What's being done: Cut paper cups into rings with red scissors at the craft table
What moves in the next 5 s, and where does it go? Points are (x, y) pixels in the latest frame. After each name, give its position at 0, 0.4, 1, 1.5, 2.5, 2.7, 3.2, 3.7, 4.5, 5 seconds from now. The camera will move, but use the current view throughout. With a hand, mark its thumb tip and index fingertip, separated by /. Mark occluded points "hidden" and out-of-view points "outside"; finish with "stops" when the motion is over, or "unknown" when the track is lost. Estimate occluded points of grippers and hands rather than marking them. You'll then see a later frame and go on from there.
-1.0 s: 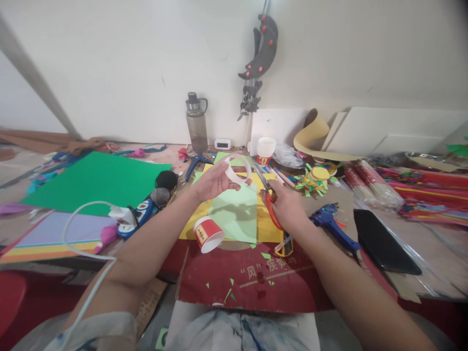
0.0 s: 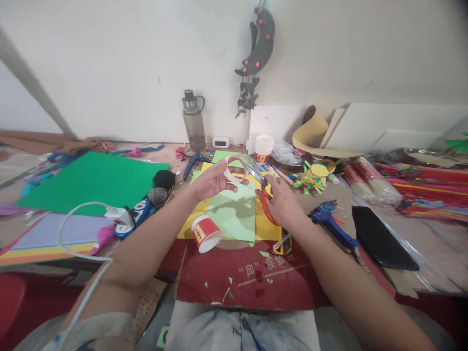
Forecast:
red-handled scissors: (263, 183) (262, 185) (265, 185) (279, 179) (267, 183) (265, 184) (260, 189) stops
white paper cup ring: (235, 170) (236, 173) (233, 165) (245, 189) (248, 181) (239, 169) stops
left hand: (227, 158)/(243, 160) (230, 159)/(247, 165) (232, 163)/(234, 165) (237, 187)/(239, 194) (250, 180)/(245, 184) (241, 165)/(236, 170) (240, 166)/(238, 169) (241, 169)/(238, 171) (240, 169)/(239, 169) (241, 169)/(241, 169)
right hand: (259, 190)/(261, 183) (260, 191)/(262, 185) (257, 188)/(260, 184) (261, 189)/(265, 174) (253, 190)/(257, 176) (254, 190)/(257, 181) (251, 194)/(255, 184) (251, 193)/(256, 180) stops

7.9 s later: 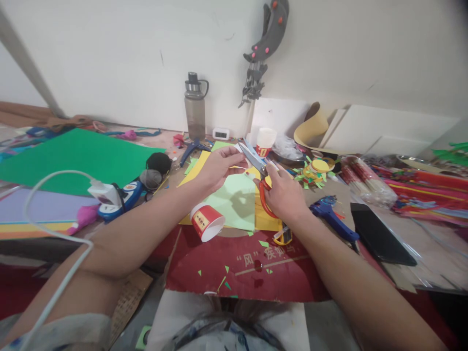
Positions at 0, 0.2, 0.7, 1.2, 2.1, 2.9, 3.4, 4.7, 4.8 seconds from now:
left hand: (247, 155)/(243, 158) (247, 155)/(243, 157) (243, 153)/(240, 159) (245, 152)/(239, 158) (243, 150)/(235, 157) (238, 145)/(236, 151) stops
right hand: (258, 180)/(265, 168) (258, 180)/(265, 171) (258, 180)/(265, 169) (258, 181)/(265, 172) (258, 181)/(265, 175) (258, 182)/(264, 177) (262, 183)/(265, 175) (266, 186)/(263, 178) (266, 187)/(263, 178)

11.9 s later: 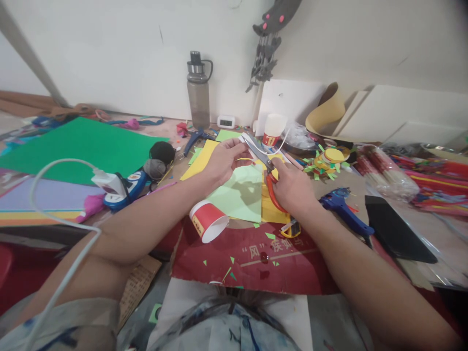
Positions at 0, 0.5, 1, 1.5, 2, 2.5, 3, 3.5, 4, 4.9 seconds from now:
red-handled scissors: (270, 166) (269, 166) (269, 167) (269, 167) (269, 167) (266, 172) (262, 171) stops
right hand: (271, 174)/(271, 167) (271, 176)/(271, 168) (272, 176)/(271, 168) (273, 177)/(270, 168) (269, 175)/(269, 169) (270, 178)/(266, 170) (263, 178)/(261, 170) (262, 176)/(263, 169) stops

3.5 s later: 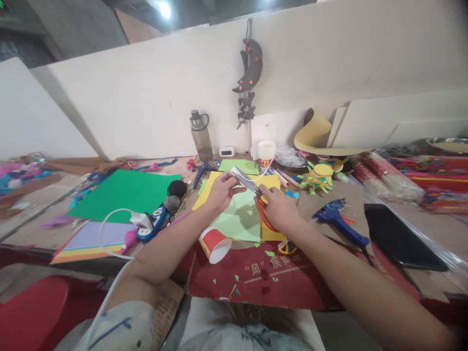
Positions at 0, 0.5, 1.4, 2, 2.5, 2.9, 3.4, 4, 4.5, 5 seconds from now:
red-handled scissors: (259, 193) (259, 193) (260, 192) (260, 193) (261, 192) (265, 191) (277, 177) (276, 180) (267, 182) (260, 189)
white paper cup ring: (237, 175) (237, 175) (237, 176) (237, 174) (240, 177) (242, 177) (250, 178) (255, 188) (241, 173) (239, 173)
left hand: (243, 178)/(234, 179) (242, 177)/(235, 178) (242, 179)/(234, 180) (241, 174)/(235, 177) (244, 177)/(237, 180) (242, 178)/(239, 179) (248, 187)/(245, 187) (259, 200)/(255, 197) (238, 173)/(238, 173) (238, 172)/(236, 172)
right hand: (259, 199)/(260, 192) (262, 200)/(260, 191) (264, 199)/(262, 190) (263, 200)/(262, 192) (263, 199)/(262, 192) (262, 194)/(263, 192) (263, 181)/(268, 179) (257, 190)/(266, 178) (255, 193)/(261, 176) (253, 200)/(256, 189)

